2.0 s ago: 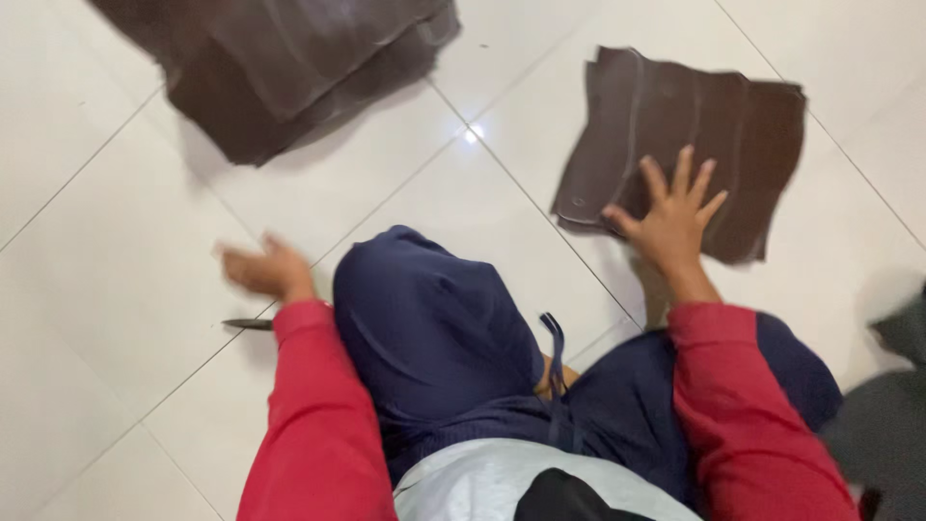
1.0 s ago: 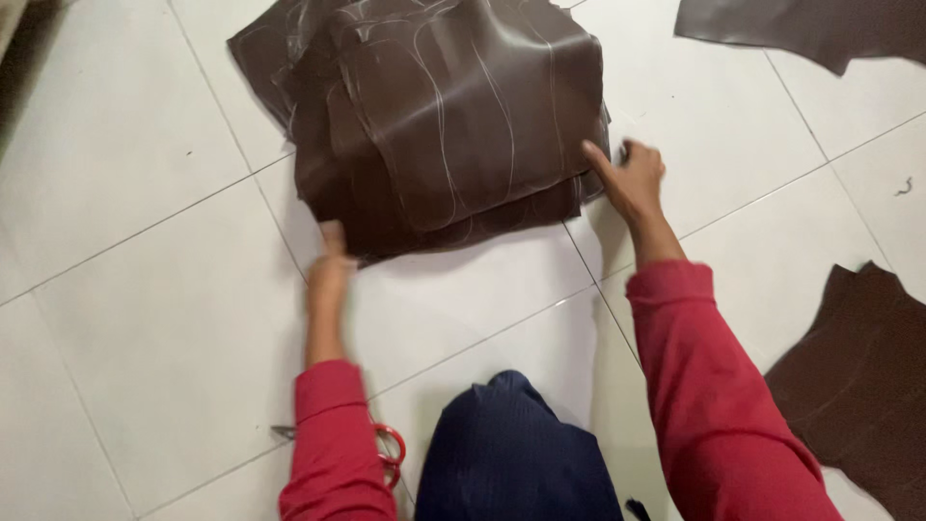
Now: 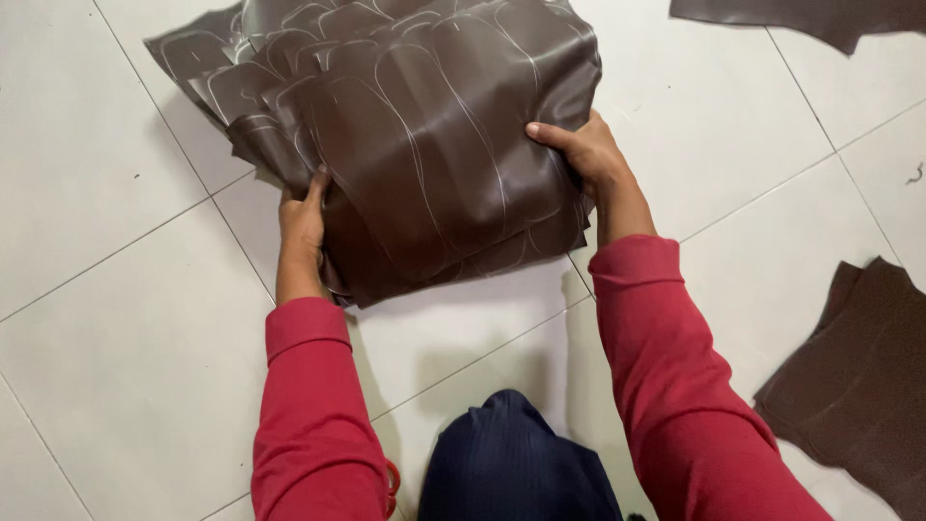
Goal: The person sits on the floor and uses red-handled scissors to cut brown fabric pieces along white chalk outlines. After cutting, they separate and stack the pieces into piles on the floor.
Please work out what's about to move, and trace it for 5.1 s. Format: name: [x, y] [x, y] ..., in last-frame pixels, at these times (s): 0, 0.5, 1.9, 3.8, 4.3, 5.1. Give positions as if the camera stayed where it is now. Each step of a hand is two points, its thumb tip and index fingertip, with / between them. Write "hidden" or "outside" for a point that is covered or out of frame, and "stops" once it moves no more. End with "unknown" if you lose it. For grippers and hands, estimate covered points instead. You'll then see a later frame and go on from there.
red-handled scissors: [389, 483] [389, 483] [389, 483] [389, 483] [389, 483] [317, 486]
large stack of brown fabric: [427, 145] [592, 291] [590, 280] [609, 316] stops
chalk-marked brown fabric sheet: hidden [399, 159] [399, 159] hidden [616, 300] [616, 300]
left hand: [324, 169]/[308, 169] [483, 298]/[469, 282] [320, 243]/[255, 228] unknown
right hand: [531, 132]/[554, 107] [689, 359]/[698, 328] [720, 334]/[831, 308] [731, 443]/[776, 412] [623, 422]/[672, 382] [597, 434]/[632, 381]

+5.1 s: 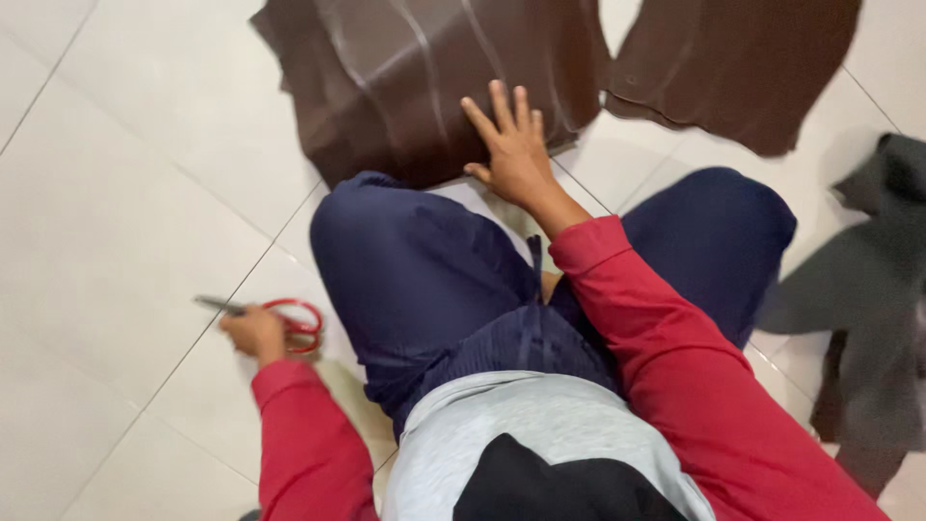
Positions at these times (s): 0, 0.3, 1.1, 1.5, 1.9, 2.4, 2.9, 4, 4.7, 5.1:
red-handled scissors: [266, 318] [173, 268] [803, 139] [774, 184] stops
gray and brown fabric scraps: [868, 297] [868, 297] [868, 297] [868, 297] [917, 356] outside outside hidden hidden hidden
chalk-marked brown fabric sheet: [456, 65] [456, 65] [456, 65] [456, 65] [456, 65] [456, 65] [456, 65] [466, 49] [349, 57] [219, 174]
left hand: [241, 302]/[228, 312] [159, 266]/[137, 252] [551, 109]/[517, 42] [455, 127]/[408, 90] [452, 129]/[405, 89] [445, 131]/[401, 91] [456, 128]/[407, 92] [382, 82]/[360, 80] [217, 59]/[208, 51] [172, 244]/[186, 246]
right hand: [467, 173]/[469, 101] [444, 196]/[449, 147] [767, 164]/[805, 154] [731, 244]/[771, 233] [850, 336]/outside [880, 384]/outside outside [830, 181]/[848, 165] [570, 112]/[599, 75] [500, 132]/[521, 58]

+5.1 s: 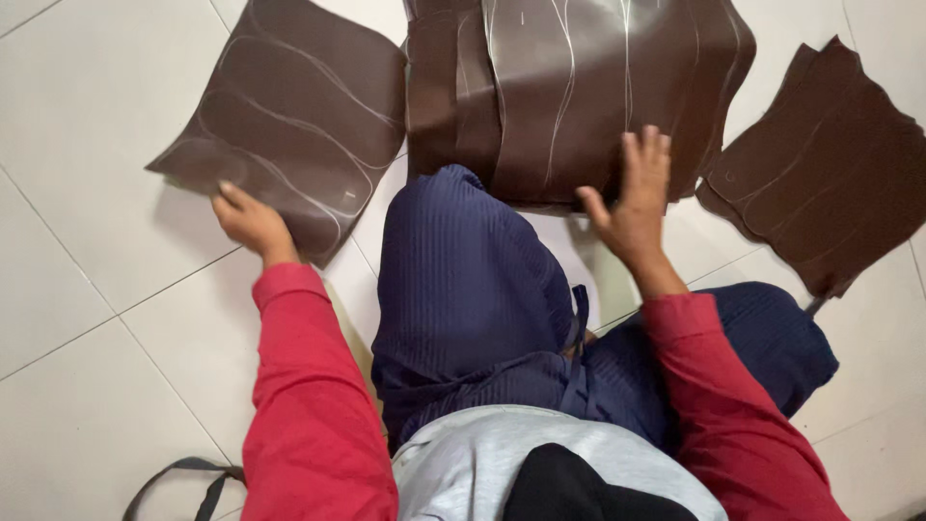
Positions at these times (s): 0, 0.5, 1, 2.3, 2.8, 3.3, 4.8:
chalk-marked brown fabric sheet: [608, 90] [606, 87] [519, 81] [291, 143] [268, 159] [268, 159] hidden
chalk-marked brown fabric sheet: hidden hidden hidden [615, 87] [616, 93] [470, 97] [291, 144]
left hand: [224, 183]/[233, 187] [388, 113]/[383, 109] [395, 49]/[404, 84] [233, 191]/[240, 214] [419, 106]/[408, 93] [339, 90]/[346, 97] [518, 78]/[485, 80]
right hand: [587, 191]/[638, 136] [544, 162]/[549, 124] [548, 185]/[584, 136] [545, 202]/[595, 142] [555, 168]/[556, 134] [539, 187]/[570, 138] [545, 183]/[544, 146]

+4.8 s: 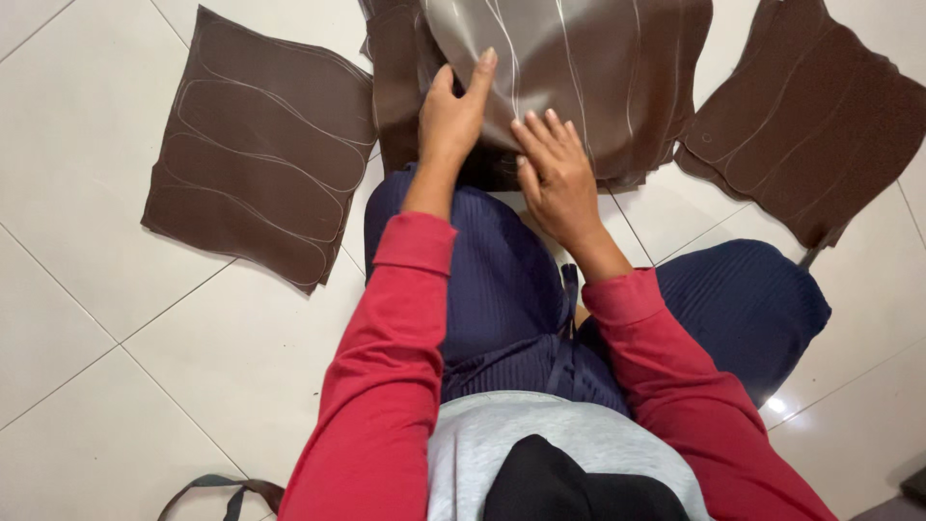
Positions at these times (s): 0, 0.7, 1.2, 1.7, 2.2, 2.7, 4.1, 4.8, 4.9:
chalk-marked brown fabric sheet: [564, 72] [268, 155] [267, 162] [246, 158] [246, 158] hidden hidden hidden hidden
chalk-marked brown fabric sheet: hidden [594, 71] [594, 71] [583, 58] [450, 94] [268, 154] hidden hidden hidden
chalk-marked brown fabric sheet: hidden hidden hidden hidden hidden [591, 77] [253, 151] [251, 165] [251, 165]
left hand: [481, 57]/[450, 64] [208, 230]/[215, 236] [225, 250]/[185, 265] [406, 110]/[402, 89] [339, 107]/[348, 102] [246, 225]/[242, 218] [199, 210]/[216, 202] [191, 214]/[119, 261] [233, 181]/[167, 190]
right hand: [519, 160]/[515, 122] [524, 175]/[553, 114] [526, 160]/[551, 116] [533, 128]/[533, 117] [476, 187]/[484, 152] [513, 162]/[524, 118] [511, 163]/[524, 123] [518, 150]/[523, 119] [522, 142]/[523, 120]

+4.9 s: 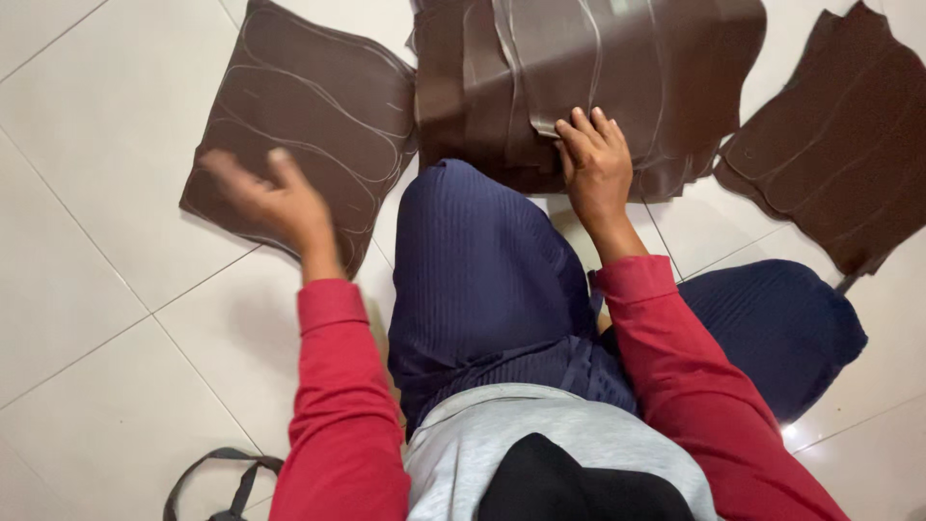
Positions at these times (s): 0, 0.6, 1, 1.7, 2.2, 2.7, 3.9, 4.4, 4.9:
chalk-marked brown fabric sheet: [629, 75] [545, 89] [310, 125] [303, 142] [303, 130] [303, 130] hidden hidden hidden
chalk-marked brown fabric sheet: hidden hidden [625, 86] [625, 86] [613, 69] [401, 79] [297, 137] stops
chalk-marked brown fabric sheet: hidden hidden hidden hidden hidden hidden [603, 91] [579, 93] [601, 105]
left hand: [273, 156]/[212, 159] [420, 70]/[434, 67] [234, 190]/[245, 174] [219, 205]/[201, 210] [453, 71]/[473, 85] [291, 113]/[307, 113] [310, 154]/[269, 142] [476, 108]/[444, 80] [472, 86]/[459, 79]
right hand: [559, 141]/[562, 119] [500, 197]/[504, 162] [536, 175]/[547, 141] [555, 151]/[577, 107] [566, 150]/[566, 127] [540, 172]/[553, 134] [561, 160]/[567, 128] [649, 141]/[699, 125] [697, 131]/[709, 127]

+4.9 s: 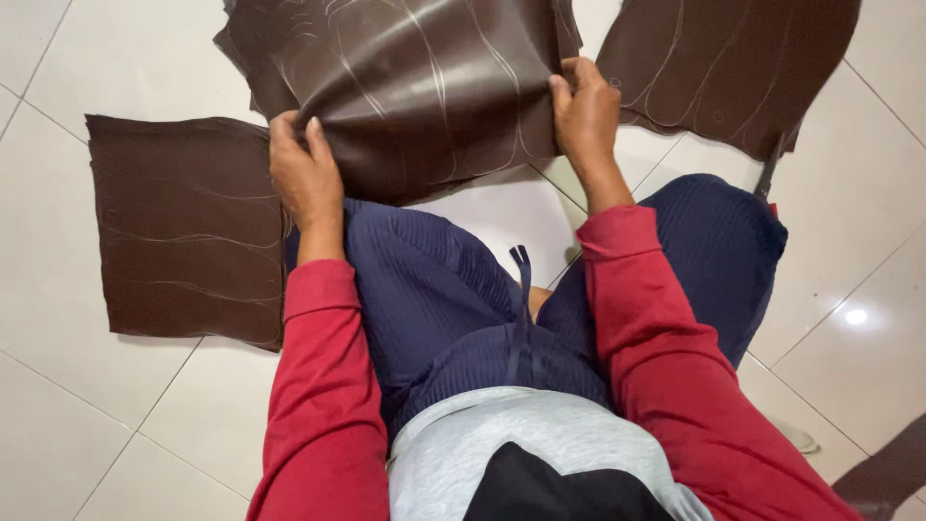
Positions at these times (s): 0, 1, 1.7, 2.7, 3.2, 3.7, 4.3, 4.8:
chalk-marked brown fabric sheet: [434, 94] [751, 49] [759, 48] hidden hidden hidden hidden hidden
chalk-marked brown fabric sheet: hidden [474, 54] [476, 70] [734, 65] [681, 58] [680, 68] [677, 59] [677, 59]
chalk-marked brown fabric sheet: hidden hidden hidden [416, 79] [179, 182] [180, 235] [153, 247] [153, 247]
chalk-marked brown fabric sheet: hidden hidden hidden hidden [449, 63] [449, 63] [449, 63] [422, 76]
left hand: [314, 123]/[302, 121] [402, 63]/[376, 47] [315, 114]/[293, 116] [269, 112]/[265, 122] [101, 234]/[108, 241] [185, 301]/[175, 311] [237, 273]/[175, 286] [265, 186]/[237, 184]
right hand: [554, 76]/[566, 67] [679, 72]/[704, 40] [605, 36]/[620, 32] [792, 69]/[882, 42] [613, 98]/[639, 50] [606, 104]/[642, 50] [556, 82]/[591, 35] [496, 112]/[524, 87]

